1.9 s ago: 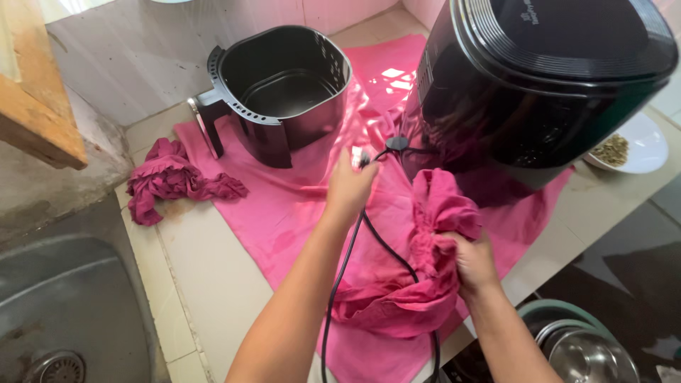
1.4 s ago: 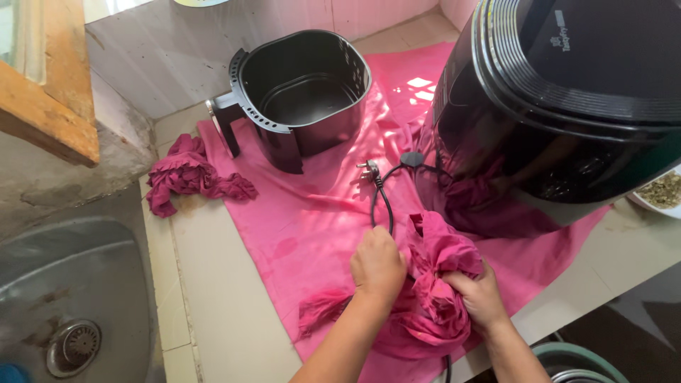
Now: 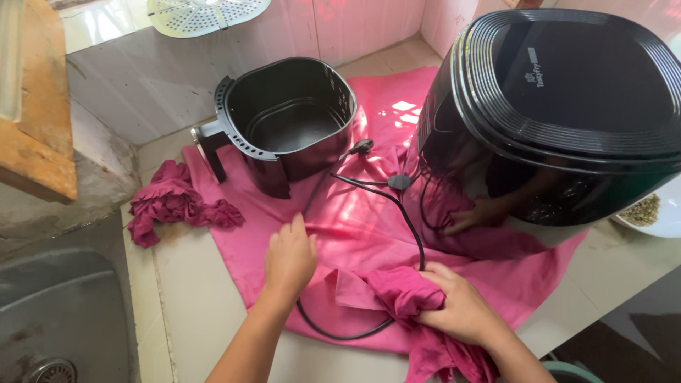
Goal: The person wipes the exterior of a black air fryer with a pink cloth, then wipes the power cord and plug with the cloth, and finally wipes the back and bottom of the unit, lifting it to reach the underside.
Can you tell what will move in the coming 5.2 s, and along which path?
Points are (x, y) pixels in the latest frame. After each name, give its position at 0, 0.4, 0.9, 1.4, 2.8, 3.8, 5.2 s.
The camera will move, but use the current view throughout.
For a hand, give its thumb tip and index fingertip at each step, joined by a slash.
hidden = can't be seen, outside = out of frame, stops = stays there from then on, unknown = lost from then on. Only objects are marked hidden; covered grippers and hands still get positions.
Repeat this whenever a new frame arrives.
bunched pink wiping cloth: (415, 303) (384, 230) (378, 209) (388, 256) (517, 274) (380, 307) (405, 313)
black power cord with plug: (399, 207) (400, 151) (376, 111) (376, 111) (376, 111) (327, 197) (352, 186)
large pink fabric sheet: (351, 239) (351, 239) (351, 239) (328, 247) (340, 272) stops
left hand: (314, 239)/(298, 212) (350, 146)/(358, 119) (349, 160)/(342, 154) (349, 291)/(354, 282) (427, 352)/(427, 348) (359, 244)/(315, 213) (457, 56)/(453, 21)
right hand: (418, 312)/(410, 271) (377, 244)/(391, 206) (373, 209)/(378, 150) (401, 261)/(393, 211) (536, 235)/(544, 216) (383, 309)/(433, 273) (599, 231)/(585, 175)

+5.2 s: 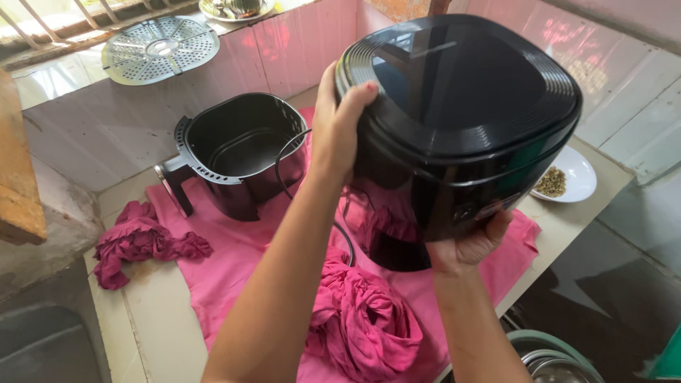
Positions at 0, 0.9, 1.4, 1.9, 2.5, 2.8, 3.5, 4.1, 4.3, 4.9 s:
bunched pink wiping cloth: (362, 317) (335, 328) (352, 329) (477, 280) (515, 257) (523, 270) (504, 264) (526, 239) (538, 266) (319, 293)
black air fryer body: (452, 133) (436, 163) (436, 163) (439, 162) (439, 160) (417, 174) (397, 196) (406, 201) (399, 209) (364, 207)
left hand: (364, 88)/(361, 59) (352, 243)/(337, 218) (338, 332)/(355, 270) (358, 212)/(339, 176) (340, 179)/(339, 160) (328, 162)/(324, 160) (344, 144)/(328, 142) (414, 167)/(385, 180) (431, 255)/(415, 225) (394, 264)/(401, 265)
right hand: (505, 216)/(490, 172) (366, 341)/(357, 294) (363, 340)/(383, 295) (470, 234)/(502, 213) (502, 203)/(515, 202) (489, 204)/(507, 207) (481, 200)/(495, 208) (528, 184)/(536, 183) (560, 216)/(579, 213) (412, 212)/(410, 186)

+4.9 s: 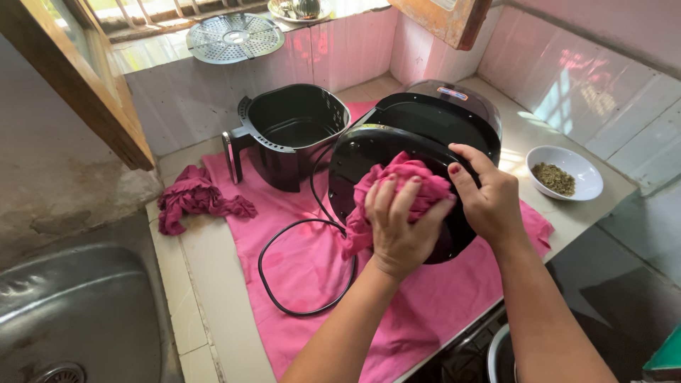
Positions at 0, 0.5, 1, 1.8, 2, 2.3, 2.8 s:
bunched pink wiping cloth: (396, 197) (371, 177) (367, 173) (407, 196) (351, 180) (376, 222) (347, 197)
black air fryer body: (417, 165) (439, 179) (442, 171) (436, 163) (439, 163) (436, 161) (430, 161)
left hand: (439, 206)/(449, 197) (389, 160)/(365, 140) (366, 149)/(340, 128) (422, 202)/(414, 182) (346, 157)/(336, 143) (381, 207)/(371, 191) (341, 178)/(326, 169)
right hand: (454, 170)/(453, 152) (427, 167)/(431, 159) (423, 169)/(427, 151) (449, 164)/(430, 163) (443, 166)/(429, 173) (442, 162)/(430, 173) (438, 166)/(426, 177)

